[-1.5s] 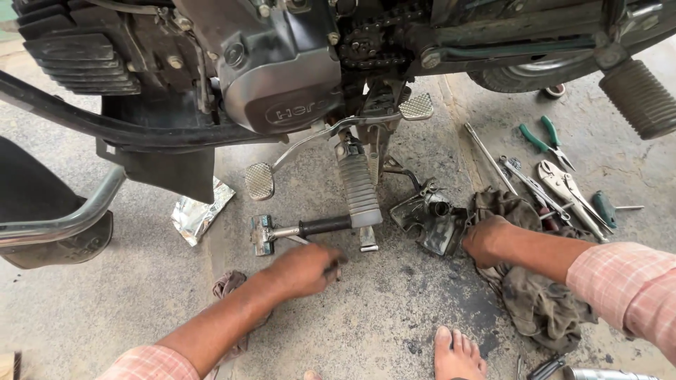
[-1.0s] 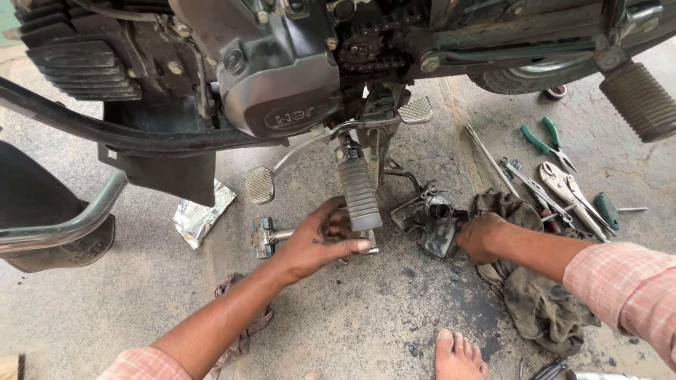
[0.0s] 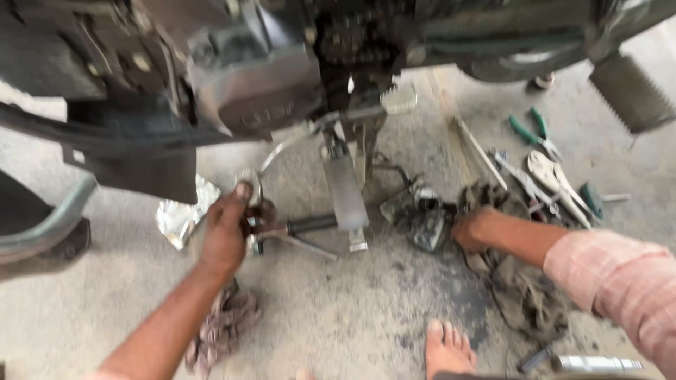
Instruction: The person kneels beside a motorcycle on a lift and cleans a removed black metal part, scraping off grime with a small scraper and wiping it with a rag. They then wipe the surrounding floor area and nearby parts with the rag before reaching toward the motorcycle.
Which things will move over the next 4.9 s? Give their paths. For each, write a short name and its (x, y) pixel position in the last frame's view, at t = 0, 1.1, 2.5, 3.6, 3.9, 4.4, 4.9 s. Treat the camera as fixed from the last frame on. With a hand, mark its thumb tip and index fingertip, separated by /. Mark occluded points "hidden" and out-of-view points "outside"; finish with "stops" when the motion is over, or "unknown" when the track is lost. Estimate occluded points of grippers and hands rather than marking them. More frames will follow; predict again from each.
hammer with black grip: (294, 227) (294, 227) (295, 225) (282, 218) stops
large dirty grey-brown rag: (524, 281) (526, 269) (526, 264) (529, 260) stops
left hand: (242, 191)/(260, 202) (236, 181)/(256, 194) (283, 239)/(285, 221) (264, 227)/(271, 209) (261, 231)/(269, 205) (261, 231)/(268, 202) (265, 230)/(264, 200)
right hand: (471, 252)/(469, 242) (506, 240)/(516, 239) (464, 213)/(467, 197) (430, 340)/(438, 324) (431, 337)/(439, 324) (432, 328)/(444, 319) (435, 325)/(448, 319)

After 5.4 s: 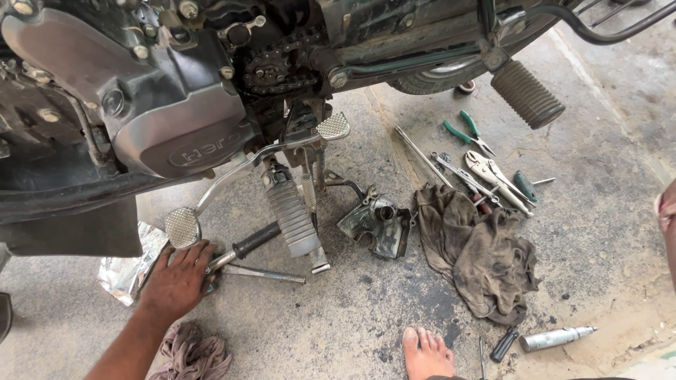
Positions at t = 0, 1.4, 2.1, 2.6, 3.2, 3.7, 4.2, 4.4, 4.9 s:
hammer with black grip: (233, 253) (215, 247) (209, 252) stops
large dirty grey-brown rag: (477, 253) (477, 253) (474, 271) (472, 267) (478, 267) (480, 271) (471, 266) stops
T-handle socket wrench: (425, 157) (425, 157) (425, 157) (425, 157) (425, 157) (425, 157) (425, 157) (435, 162) (431, 182)
left hand: (208, 279)/(211, 243) (187, 268)/(183, 271) (214, 316)/(219, 301) (215, 326)/(219, 308) (218, 320)/(222, 306) (215, 328)/(220, 313) stops
right hand: (405, 338)/(418, 326) (411, 350)/(422, 334) (456, 252)/(455, 240) (475, 203)/(476, 182) (448, 236)/(456, 229) (476, 234)/(480, 231) (498, 191)/(498, 183) (477, 214)/(479, 199) (485, 218)/(486, 201)

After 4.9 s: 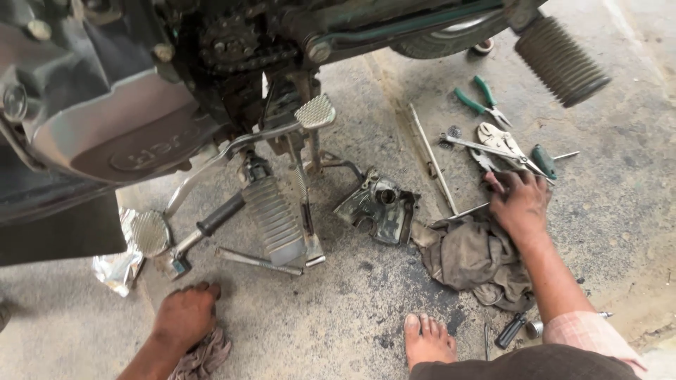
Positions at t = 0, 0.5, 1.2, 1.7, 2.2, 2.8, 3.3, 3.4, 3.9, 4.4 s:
black metal sprocket cover: (378, 209) (378, 209) (378, 209) (378, 209) (378, 209) (364, 227) stops
red-handled pliers: (488, 172) (483, 171) (480, 175) (480, 175) (480, 175) (480, 175) (481, 177) (482, 176) (485, 180) (476, 179)
left hand: (207, 312)/(211, 297) (205, 310)/(209, 298) (195, 315)/(202, 299) (193, 317)/(198, 300) (196, 287)/(203, 272) (189, 313)/(196, 293) (222, 324)/(248, 309) (233, 331)/(257, 319) (216, 330)/(238, 315) (218, 329)/(242, 313)
right hand: (492, 197)/(494, 178) (478, 194)/(500, 183) (660, 33)/(663, 16) outside (532, 138)/(524, 128) (393, 217)/(396, 213) (479, 189)/(486, 182) (479, 185)/(494, 185) (489, 196)/(496, 188) (489, 247)/(493, 223)

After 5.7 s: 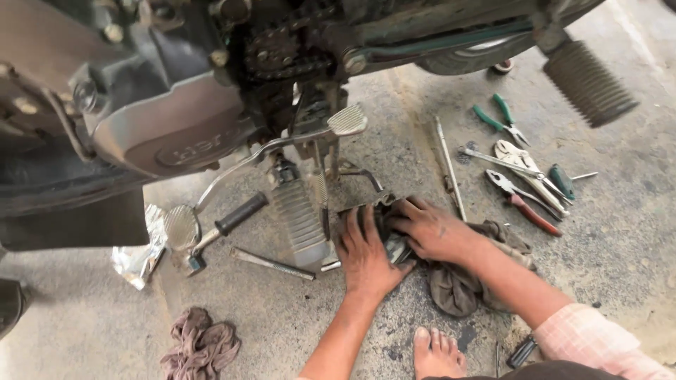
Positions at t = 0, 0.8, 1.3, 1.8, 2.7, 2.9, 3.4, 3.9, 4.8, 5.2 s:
large dirty grey-brown rag: (473, 274) (462, 206) (421, 221) (427, 219) (497, 221) (453, 232) (437, 229) (442, 225) (440, 226) (424, 223)
black metal sprocket cover: (387, 230) (398, 223) (389, 219) (386, 218) (396, 218) (399, 217) (395, 214) (397, 218) (391, 215) (393, 212)
left hand: (412, 260)/(365, 206) (413, 259)/(375, 189) (407, 254)/(376, 185) stops
right hand: (410, 239)/(388, 223) (545, 167)/(545, 163) (425, 239)/(402, 213) (432, 221)/(412, 220) (603, 190)/(581, 183) (508, 248)/(488, 237) (440, 240)/(421, 231) (439, 234)/(435, 229) (424, 241)/(403, 228) (415, 241)/(398, 220)

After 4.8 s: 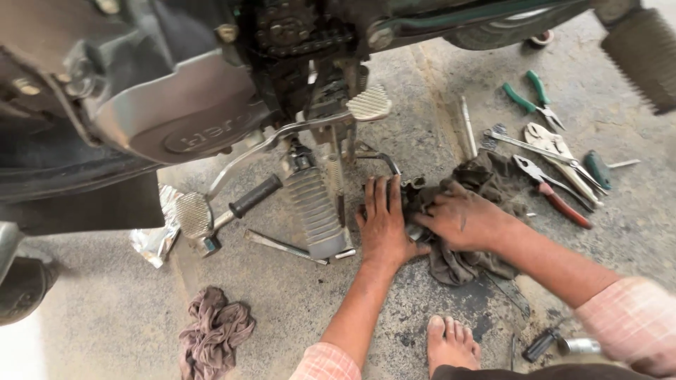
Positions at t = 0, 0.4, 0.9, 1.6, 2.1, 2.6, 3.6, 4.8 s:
large dirty grey-brown rag: (473, 227) (474, 219) (476, 225) (483, 215) (475, 226) (472, 212) (477, 214) (470, 218)
left hand: (427, 248)/(394, 176) (431, 246)/(399, 173) (431, 243)/(396, 173) (427, 234)/(398, 174) (432, 243)/(395, 174) (432, 242)/(395, 172) (429, 241)/(391, 172) (427, 239)/(390, 169)
right hand: (444, 235)/(422, 220) (434, 234)/(418, 211) (448, 223)/(423, 191) (421, 236)/(430, 191) (442, 222)/(421, 193) (477, 180)/(457, 151) (477, 167)/(464, 145) (429, 198)/(410, 162)

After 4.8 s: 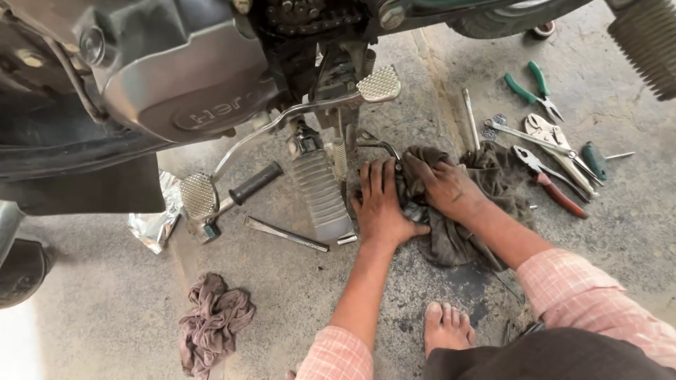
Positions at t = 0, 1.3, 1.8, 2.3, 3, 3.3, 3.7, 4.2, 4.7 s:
black metal sprocket cover: (407, 196) (409, 202) (411, 199) (408, 200) (410, 193) (408, 197) (405, 197) (400, 196) (390, 205)
left hand: (427, 230)/(391, 159) (427, 231)/(392, 160) (429, 230)/(392, 157) (427, 233)/(392, 160) (425, 230)/(389, 159) (422, 231)/(387, 155) (425, 230)/(385, 150) (430, 237)/(367, 174) (412, 238)/(404, 231)
right hand: (430, 190)/(411, 154) (434, 194)/(409, 162) (454, 200)/(428, 193) (428, 192)/(411, 169) (466, 196)/(451, 176) (431, 183)/(425, 155) (414, 190)/(398, 164) (460, 174)/(454, 154) (381, 160)/(357, 147)

